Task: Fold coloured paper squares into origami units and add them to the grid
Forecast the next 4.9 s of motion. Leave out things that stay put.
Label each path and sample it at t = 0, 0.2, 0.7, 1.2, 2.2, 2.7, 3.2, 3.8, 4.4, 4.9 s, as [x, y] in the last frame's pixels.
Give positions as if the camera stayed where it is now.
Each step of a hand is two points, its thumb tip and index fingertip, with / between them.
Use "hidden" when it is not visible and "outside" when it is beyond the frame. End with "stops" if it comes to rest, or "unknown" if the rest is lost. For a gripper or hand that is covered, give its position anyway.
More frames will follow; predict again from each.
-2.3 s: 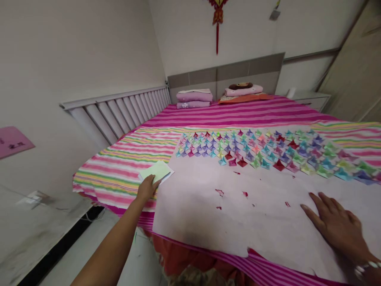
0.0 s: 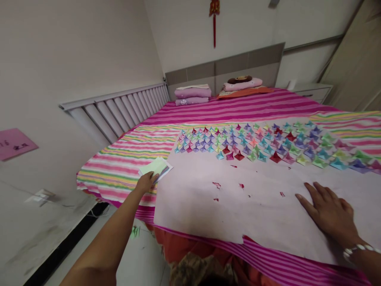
light green paper square: [154, 166] [154, 166] [154, 165] [154, 165] [187, 174] [242, 216] [237, 213] [226, 204] stops
left hand: [157, 174]/[155, 174] [159, 173]/[155, 176] [162, 173]/[155, 177] [159, 172]/[155, 172] [181, 176]/[186, 172] [239, 218]/[242, 217] [234, 217]/[228, 204] [231, 205]/[236, 202] [228, 208]/[234, 204] [234, 214]/[238, 211]
right hand: [301, 195]/[305, 185] [300, 194]/[304, 184] [301, 194]/[305, 185] [300, 194]/[305, 185] [288, 186]/[287, 181] [244, 210]/[241, 206] [248, 209]/[249, 207] [244, 213]/[244, 209] [239, 224]/[236, 223] [237, 216]/[241, 209]

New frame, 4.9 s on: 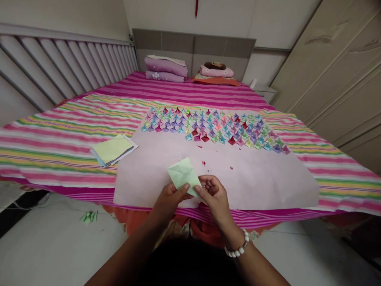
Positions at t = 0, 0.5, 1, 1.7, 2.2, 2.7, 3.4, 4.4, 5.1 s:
light green paper square: [185, 176] [192, 182] [197, 185] [198, 193] [196, 185] [195, 182] [196, 186] [200, 182] [199, 170]
left hand: [193, 185]/[197, 183] [192, 185]/[192, 185] [192, 191]/[190, 174] [197, 187]/[195, 187] [193, 181]/[191, 186] [189, 176]/[190, 183] [192, 178]/[199, 183] [198, 180]/[197, 167] [191, 166]/[197, 165]
right hand: [195, 186]/[199, 181] [194, 187]/[195, 187] [203, 178]/[199, 179] [194, 183]/[197, 177] [209, 169]/[202, 169] [195, 179]/[197, 186] [201, 174]/[200, 182] [202, 178]/[198, 175] [211, 170]/[206, 169]

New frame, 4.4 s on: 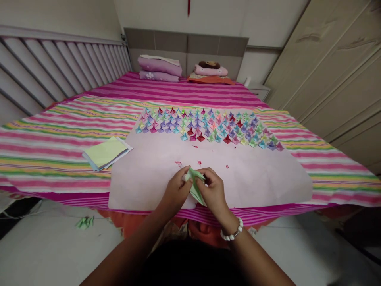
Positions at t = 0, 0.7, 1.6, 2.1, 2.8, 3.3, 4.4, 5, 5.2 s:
light green paper square: [195, 183] [194, 171] [199, 171] [202, 178] [198, 173] [199, 173] [198, 172] [197, 173] [196, 175]
left hand: [194, 180]/[192, 168] [186, 167]/[192, 166] [202, 176]/[201, 176] [208, 168]/[205, 169] [201, 177]/[203, 179] [201, 180]/[199, 185] [201, 181]/[202, 175] [200, 179]/[200, 172] [201, 180]/[201, 171]
right hand: [197, 179]/[193, 176] [206, 170]/[201, 169] [201, 179]/[202, 180] [200, 184]/[206, 190] [201, 181]/[204, 184] [207, 177]/[210, 173] [205, 179]/[208, 170] [210, 177]/[205, 182] [201, 181]/[205, 182]

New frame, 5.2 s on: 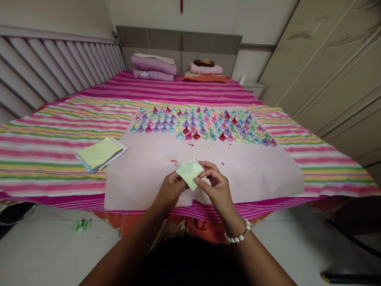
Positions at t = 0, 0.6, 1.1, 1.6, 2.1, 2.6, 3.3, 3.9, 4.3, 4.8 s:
light green paper square: [190, 172] [191, 172] [194, 172] [194, 173] [193, 177] [191, 180] [198, 181] [198, 179] [196, 173] [194, 181]
left hand: [196, 178]/[196, 168] [194, 174]/[194, 168] [191, 172]/[190, 167] [193, 180]/[192, 171] [192, 178]/[193, 176] [188, 173]/[189, 172] [195, 181]/[195, 184] [194, 181]/[194, 181] [197, 178]/[193, 167] [192, 181]/[196, 171]
right hand: [196, 178]/[199, 179] [194, 178]/[197, 172] [197, 175]/[200, 173] [196, 177]/[199, 173] [194, 178]/[194, 175] [197, 177]/[200, 180] [201, 172]/[199, 176] [196, 178]/[198, 176] [197, 177]/[196, 176] [200, 180]/[195, 177]

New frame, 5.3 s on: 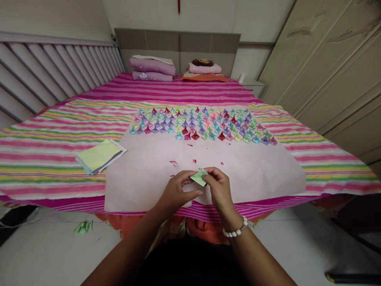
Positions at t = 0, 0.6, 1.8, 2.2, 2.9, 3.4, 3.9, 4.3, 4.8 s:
light green paper square: [199, 177] [197, 180] [201, 181] [196, 185] [195, 182] [195, 182] [192, 173] stops
left hand: [202, 191]/[200, 175] [187, 176]/[189, 165] [190, 179]/[190, 169] [199, 194]/[196, 166] [193, 180]/[191, 170] [194, 179]/[195, 175] [192, 176]/[192, 180] [193, 179]/[190, 172] [192, 177]/[191, 173]
right hand: [203, 175]/[202, 173] [201, 176]/[199, 173] [200, 178]/[200, 174] [201, 179]/[198, 175] [198, 177]/[197, 175] [197, 177]/[198, 175] [199, 176]/[195, 172] [194, 177]/[197, 183] [191, 181]/[194, 184]

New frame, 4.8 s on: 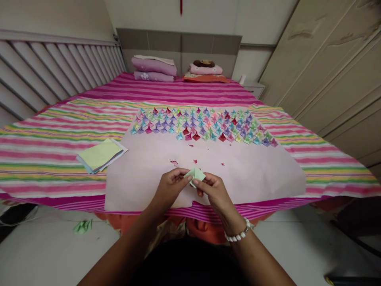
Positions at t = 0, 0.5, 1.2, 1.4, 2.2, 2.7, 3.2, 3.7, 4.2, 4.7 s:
left hand: [193, 177]/[192, 174] [193, 178]/[195, 174] [194, 182]/[199, 180] [195, 183]/[196, 178] [196, 176]/[195, 176] [195, 182]/[194, 180] [187, 172]/[190, 171] [192, 176]/[193, 174] [187, 181]/[193, 179] [194, 183]/[191, 173]
right hand: [192, 181]/[195, 185] [192, 179]/[190, 191] [195, 183]/[191, 186] [197, 181]/[192, 188] [197, 176]/[199, 181] [197, 183]/[194, 172] [200, 178]/[204, 179] [194, 180]/[195, 175] [196, 181]/[196, 175] [193, 182]/[195, 178]

